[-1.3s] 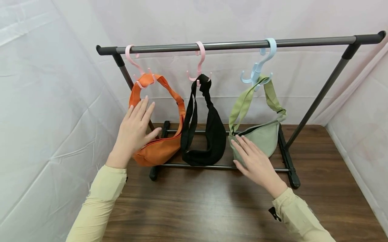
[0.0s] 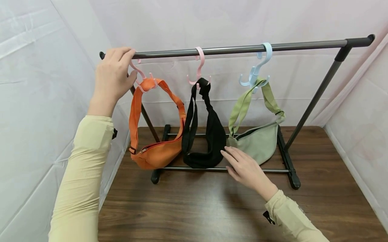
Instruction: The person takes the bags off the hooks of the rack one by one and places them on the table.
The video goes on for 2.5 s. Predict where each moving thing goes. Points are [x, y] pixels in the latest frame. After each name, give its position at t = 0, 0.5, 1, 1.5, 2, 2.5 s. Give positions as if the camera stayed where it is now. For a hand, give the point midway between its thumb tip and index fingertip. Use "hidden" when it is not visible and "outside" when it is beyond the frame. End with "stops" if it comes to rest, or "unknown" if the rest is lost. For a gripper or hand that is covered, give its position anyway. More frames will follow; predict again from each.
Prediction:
right hand: [218, 156] [218, 161] [207, 152] [187, 127] [177, 112] [169, 104]

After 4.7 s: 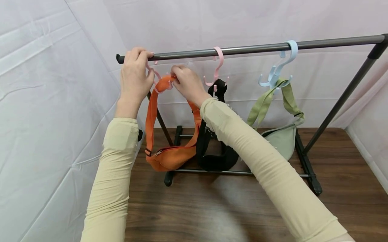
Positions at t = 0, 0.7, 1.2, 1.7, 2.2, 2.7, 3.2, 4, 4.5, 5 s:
orange crossbody bag: [173, 157] [182, 148] [176, 148] [179, 152] [181, 153] [181, 156] [183, 155] [182, 157] [180, 158] [177, 162]
left hand: [149, 64] [149, 64] [149, 61] [148, 61] [145, 74] [144, 107] [152, 139] [161, 155] [159, 159] [150, 165]
right hand: [171, 80] [169, 74] [162, 67] [164, 72] [167, 77] [168, 78] [169, 77] [168, 78] [170, 78] [172, 83]

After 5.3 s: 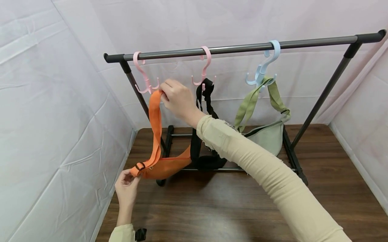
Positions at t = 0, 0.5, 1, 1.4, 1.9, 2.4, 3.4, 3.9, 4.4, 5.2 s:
orange crossbody bag: [165, 167] [163, 172] [161, 177] [159, 178] [152, 177] [145, 181] [142, 187] [137, 196] [149, 202] [153, 195]
left hand: [138, 169] [132, 172] [128, 175] [124, 175] [112, 174] [101, 177] [96, 182] [88, 187] [98, 185] [114, 170]
right hand: [161, 93] [166, 103] [165, 114] [167, 126] [182, 148] [191, 175] [180, 172] [178, 185] [187, 188] [186, 177]

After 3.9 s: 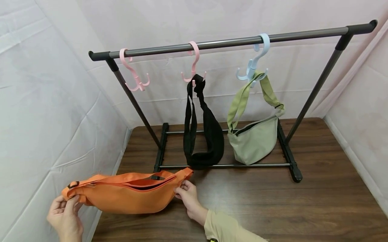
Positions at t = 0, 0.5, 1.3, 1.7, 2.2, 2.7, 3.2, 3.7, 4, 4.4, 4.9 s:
orange crossbody bag: [129, 196] [142, 202] [147, 194] [146, 191] [148, 189] [151, 191] [151, 192] [151, 193] [152, 192] stops
left hand: [79, 188] [92, 186] [108, 170] [110, 167] [114, 169] [117, 173] [116, 176] [117, 177] [117, 174] [126, 156] [158, 132]
right hand: [173, 183] [181, 186] [181, 175] [178, 174] [178, 170] [180, 170] [179, 172] [181, 170] [183, 169] [188, 172] [205, 161]

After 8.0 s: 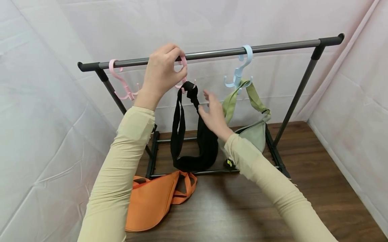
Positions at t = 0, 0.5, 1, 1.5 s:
right hand: [197, 99] [189, 89] [188, 91] [196, 86]

